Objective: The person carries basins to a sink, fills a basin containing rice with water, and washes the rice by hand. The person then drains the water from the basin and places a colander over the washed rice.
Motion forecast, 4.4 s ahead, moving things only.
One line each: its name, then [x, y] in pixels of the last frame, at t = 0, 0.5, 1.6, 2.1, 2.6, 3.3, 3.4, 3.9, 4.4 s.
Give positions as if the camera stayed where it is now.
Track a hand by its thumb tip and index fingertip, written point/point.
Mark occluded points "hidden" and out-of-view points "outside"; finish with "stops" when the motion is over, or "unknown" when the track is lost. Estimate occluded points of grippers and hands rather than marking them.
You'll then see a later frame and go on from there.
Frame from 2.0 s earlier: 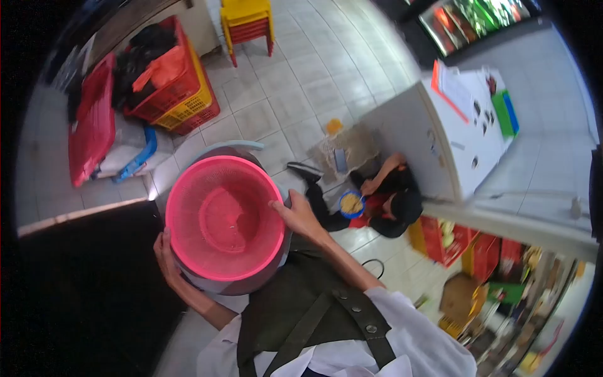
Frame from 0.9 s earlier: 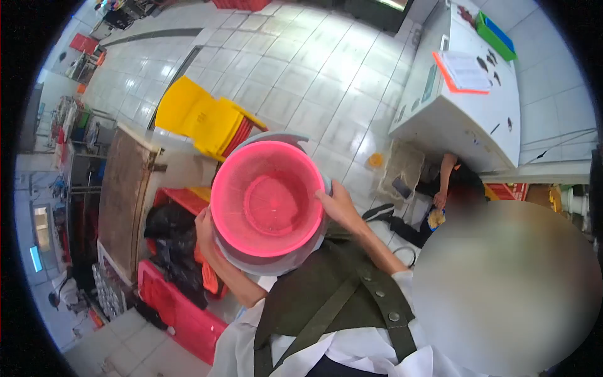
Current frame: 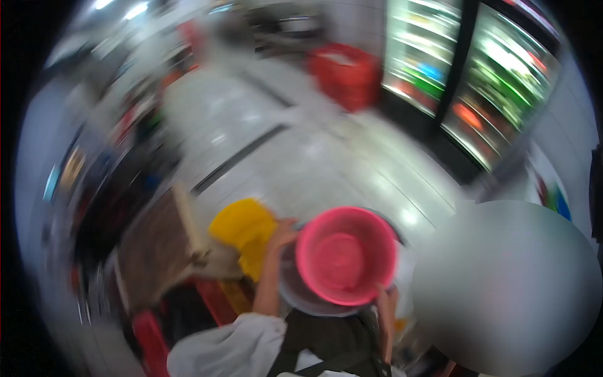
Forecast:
pink plastic colander: [346, 255] [351, 182] [267, 116] [230, 118] [192, 134] [145, 162] [141, 166] [120, 188] [107, 209]
light blue basin of rice: [330, 269] [340, 197] [277, 122] [235, 123] [195, 135] [147, 163] [142, 166] [122, 189] [108, 208]
left hand: [306, 231]/[297, 221] [307, 174]/[297, 173] [248, 128]/[243, 139] [213, 135]/[210, 141] [180, 147]/[179, 156] [139, 180]/[141, 186] [132, 182]/[133, 187] [115, 203]/[117, 208] [104, 222]/[105, 226]
right hand: [377, 281]/[381, 283] [380, 189]/[382, 193] [284, 100]/[282, 103] [243, 102]/[243, 104] [201, 117]/[201, 119] [148, 146]/[149, 148] [145, 150]/[146, 152] [124, 173]/[125, 174] [107, 195]/[109, 196]

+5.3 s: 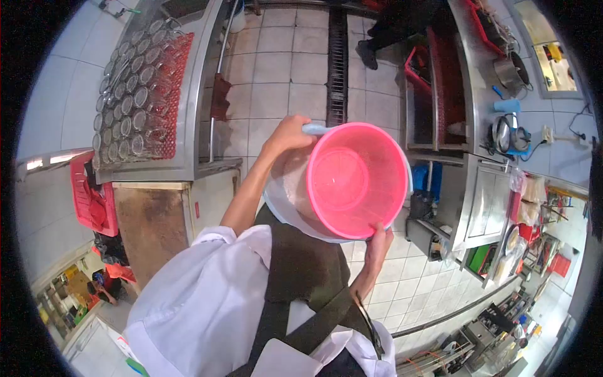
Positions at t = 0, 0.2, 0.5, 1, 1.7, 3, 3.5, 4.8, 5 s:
pink plastic colander: [357, 181] [365, 185] [368, 175] [395, 160] [413, 297] [433, 361] [446, 359] [496, 333] [500, 328]
light blue basin of rice: [332, 186] [342, 192] [349, 186] [385, 155] [417, 292] [434, 355] [449, 356] [497, 331] [500, 325]
left hand: [313, 135]/[311, 128] [324, 142]/[321, 133] [326, 141]/[319, 132] [376, 104]/[371, 100] [444, 282]/[446, 274] [450, 344]/[451, 340] [460, 349]/[463, 344] [504, 321]/[504, 320] [507, 315]/[507, 312]
right hand: [375, 219]/[376, 215] [381, 224]/[383, 217] [389, 211]/[391, 204] [409, 202]/[413, 199] [391, 315]/[387, 316] [420, 369]/[417, 369] [436, 367]/[434, 367] [491, 340]/[488, 341] [495, 334]/[492, 335]

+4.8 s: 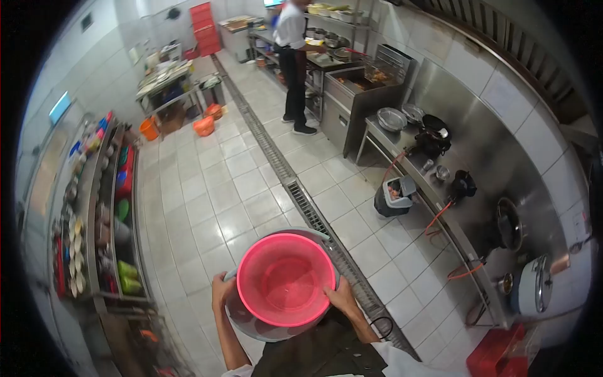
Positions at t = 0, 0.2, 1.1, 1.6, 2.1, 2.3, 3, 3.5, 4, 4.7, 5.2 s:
pink plastic colander: [286, 280] [268, 229] [221, 93] [225, 67] [228, 52] [231, 44] [232, 36] [226, 34] [214, 34] [201, 35] [189, 35]
light blue basin of rice: [279, 287] [263, 243] [219, 105] [222, 78] [226, 59] [229, 51] [231, 42] [225, 38] [214, 37] [200, 38] [189, 36]
left hand: [235, 275]/[234, 276] [225, 232]/[221, 234] [199, 104]/[197, 108] [207, 81]/[206, 83] [215, 58]/[215, 60] [220, 51]/[220, 53] [220, 44]/[219, 46] [216, 38]/[215, 40] [206, 39]/[205, 41] [192, 40]/[191, 42] [183, 38]/[182, 39]
right hand: [324, 284]/[333, 280] [301, 235]/[310, 234] [239, 98]/[245, 99] [239, 70]/[243, 71] [241, 54]/[243, 55] [241, 47]/[243, 48] [242, 37]/[243, 38] [235, 35]/[236, 35] [222, 33]/[222, 34] [208, 33]/[208, 34] [194, 32]/[194, 33]

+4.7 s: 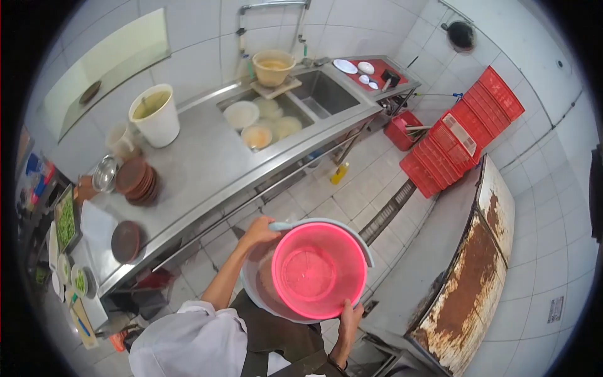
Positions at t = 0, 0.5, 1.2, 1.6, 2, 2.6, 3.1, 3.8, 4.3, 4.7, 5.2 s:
pink plastic colander: [318, 270] [361, 151] [345, 96] [357, 83] [361, 77] [373, 76] [358, 63] stops
light blue basin of rice: [303, 271] [335, 174] [325, 128] [321, 128] [341, 152] [323, 132] [325, 139] [329, 147] [328, 132] [327, 127] [324, 128]
round sink drain stopper: hidden [309, 120] [309, 120] [309, 120] [309, 120] [309, 120] [309, 120] [306, 87] hidden hidden hidden
left hand: [278, 229]/[276, 224] [313, 139]/[308, 139] [295, 112]/[290, 113] [299, 111]/[293, 113] [299, 112]/[290, 115] [300, 108]/[294, 115] [298, 110]/[293, 117] [296, 114]/[294, 118] [299, 111]/[293, 116] stops
right hand: [347, 297]/[348, 293] [386, 168]/[384, 169] [363, 106]/[366, 104] [360, 94]/[356, 89] [366, 82]/[359, 81] [385, 87]/[384, 85] [325, 108]/[323, 106] [308, 80]/[308, 83] [293, 42]/[296, 43] [312, 44]/[309, 42] [348, 104]/[340, 104]

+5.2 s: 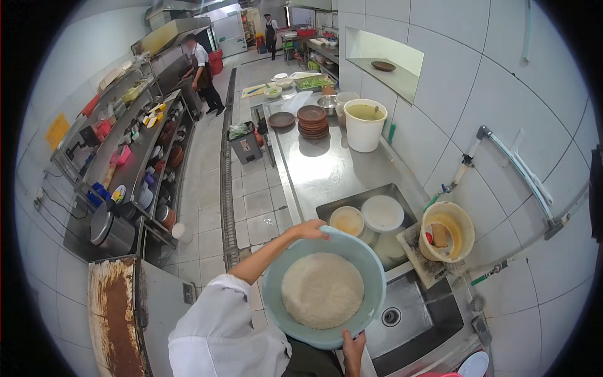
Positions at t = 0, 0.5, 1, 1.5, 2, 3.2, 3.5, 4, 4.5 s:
light blue basin of rice: [323, 287] [363, 319] [403, 332] [398, 330] [400, 317] [404, 318] stops
left hand: [330, 237]/[328, 231] [379, 275]/[372, 267] [418, 293]/[407, 286] [403, 295]/[396, 288] [392, 297]/[389, 285] [321, 259]/[313, 248] [317, 259]/[308, 247] [317, 260]/[308, 248] [324, 258]/[309, 249]
right hand: [345, 328]/[355, 320] [405, 348]/[410, 346] [446, 347]/[452, 345] [434, 341]/[440, 339] [435, 325]/[440, 324] [437, 266]/[433, 264] [435, 276]/[433, 278] [329, 343]/[323, 344] [349, 370]/[344, 365]

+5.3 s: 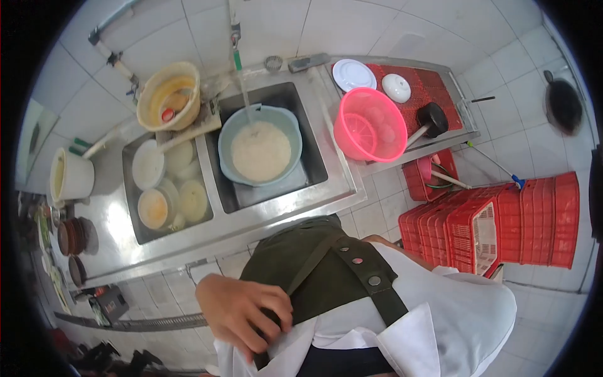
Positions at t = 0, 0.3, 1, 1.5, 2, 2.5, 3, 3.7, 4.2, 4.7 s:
left hand: [251, 359]/[258, 343] [265, 350]/[272, 326] unknown
right hand: [354, 255]/[355, 259] [360, 192]/[357, 192] unknown

